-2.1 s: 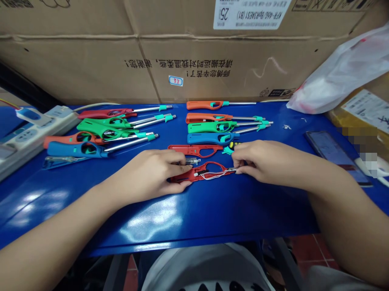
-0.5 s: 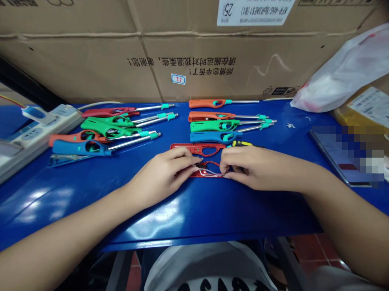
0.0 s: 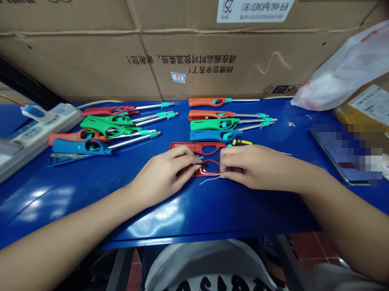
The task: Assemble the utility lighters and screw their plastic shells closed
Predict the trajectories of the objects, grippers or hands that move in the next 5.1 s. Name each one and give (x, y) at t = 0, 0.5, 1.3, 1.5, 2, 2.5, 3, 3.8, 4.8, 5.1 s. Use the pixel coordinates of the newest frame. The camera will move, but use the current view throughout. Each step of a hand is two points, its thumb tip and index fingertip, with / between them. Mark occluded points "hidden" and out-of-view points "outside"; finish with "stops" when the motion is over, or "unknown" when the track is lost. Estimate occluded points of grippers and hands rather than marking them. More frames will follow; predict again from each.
teal plastic trigger: (229, 145) (229, 145) (229, 145) (229, 145) (231, 148) (229, 154) (218, 164) (210, 168) stops
left hand: (196, 167)/(203, 164) (198, 170)/(206, 166) (198, 167)/(204, 165) (197, 167)/(204, 164) (197, 167)/(204, 161) (199, 168)/(206, 162) (199, 169)/(206, 163) (200, 168)/(210, 165) stops
right hand: (224, 174)/(227, 179) (225, 175)/(224, 176) (222, 174)/(225, 178) (223, 170)/(222, 173) (240, 151)/(241, 149) (237, 157)/(241, 159) (228, 168)/(234, 171) (220, 174)/(225, 177) (221, 173)/(229, 178) (223, 173)/(229, 178)

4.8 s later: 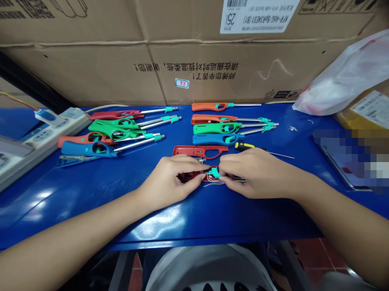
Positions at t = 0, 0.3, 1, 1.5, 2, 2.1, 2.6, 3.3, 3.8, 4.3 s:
left hand: (204, 175)/(215, 169) (199, 176)/(215, 167) (202, 184)/(211, 169) (202, 180)/(210, 167) (202, 181)/(208, 168) (202, 180)/(208, 169) (204, 180)/(210, 172) (204, 182)/(210, 174) stops

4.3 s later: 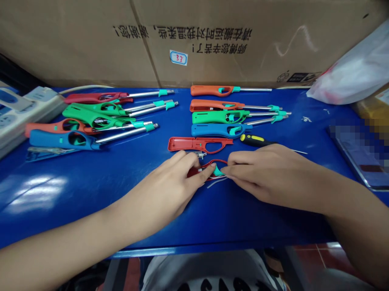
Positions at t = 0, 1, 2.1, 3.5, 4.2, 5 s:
left hand: (201, 183)/(218, 168) (198, 183)/(219, 167) (197, 183)/(222, 171) (199, 180)/(215, 164) (209, 179)/(210, 171) (210, 179)/(214, 169)
right hand: (235, 176)/(239, 184) (234, 174)/(241, 184) (238, 173)/(245, 183) (226, 175)/(225, 163) (221, 179)/(216, 173) (228, 176)/(207, 164)

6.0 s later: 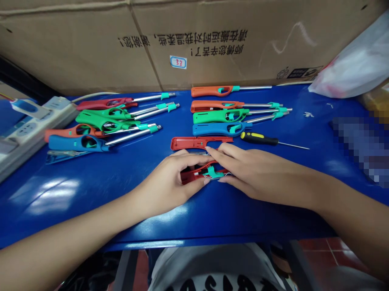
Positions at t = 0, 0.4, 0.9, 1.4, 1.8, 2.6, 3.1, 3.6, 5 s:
teal plastic trigger: (213, 173) (211, 168) (213, 168) (213, 169) (211, 169) (210, 169) (210, 169) stops
left hand: (210, 177)/(218, 161) (206, 174)/(215, 160) (206, 173)/(215, 160) (208, 174)/(216, 162) (212, 173)/(215, 161) (209, 173)/(215, 155) (207, 174)/(214, 155) (207, 174)/(214, 156) (199, 176)/(210, 152)
right hand: (222, 177)/(208, 156) (218, 170)/(217, 160) (215, 165)/(216, 171) (214, 167)/(216, 172) (217, 166)/(215, 166) (220, 167)/(213, 164) (219, 168)/(212, 162) (219, 167)/(212, 162) (214, 171)/(212, 165)

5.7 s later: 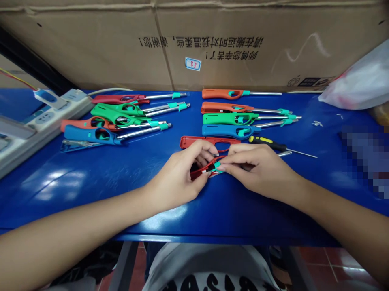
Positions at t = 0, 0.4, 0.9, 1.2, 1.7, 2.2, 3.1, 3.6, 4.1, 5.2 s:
small black igniter with wire: (210, 168) (210, 169) (210, 171) (214, 166) (217, 164) (218, 162) hidden hidden hidden (208, 164)
left hand: (209, 174)/(220, 157) (207, 175)/(219, 159) (204, 179)/(217, 166) (207, 171)/(216, 165) (215, 169)/(219, 165) (214, 169)/(220, 166) (220, 171)/(220, 153) (217, 171)/(217, 152) (217, 168)/(222, 148) (203, 171)/(209, 161)
right hand: (221, 165)/(218, 174) (221, 166)/(219, 176) (220, 169)/(221, 178) (222, 166)/(226, 173) (223, 165)/(226, 170) (224, 159)/(224, 170) (223, 161)/(226, 167) (233, 167)/(229, 160) (230, 163)/(226, 159) (223, 167)/(219, 164)

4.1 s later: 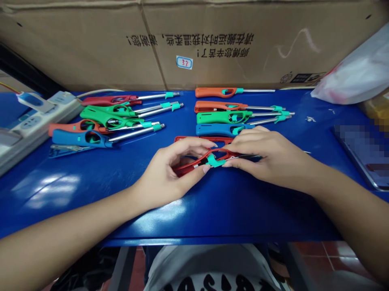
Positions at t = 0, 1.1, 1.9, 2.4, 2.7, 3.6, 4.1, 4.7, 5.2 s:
open red lighter body with metal barrel: (205, 160) (198, 167) (197, 168) (196, 169) (196, 168) (207, 167) stops
small black igniter with wire: hidden (201, 165) (201, 164) (201, 164) (203, 164) (211, 160) stops
left hand: (211, 168)/(215, 147) (197, 172)/(202, 161) (195, 171)/(200, 166) (197, 171)/(201, 166) (198, 168)/(199, 167) (208, 165)/(211, 164) (209, 167)/(214, 165) (206, 165)/(215, 165) (209, 165)/(211, 164)
right hand: (224, 163)/(221, 159) (217, 167)/(213, 163) (216, 168)/(214, 167) (215, 169)/(213, 166) (214, 169)/(215, 167) (219, 161)/(215, 167) (216, 161)/(219, 173) (219, 160)/(221, 174) (218, 162)/(217, 173)

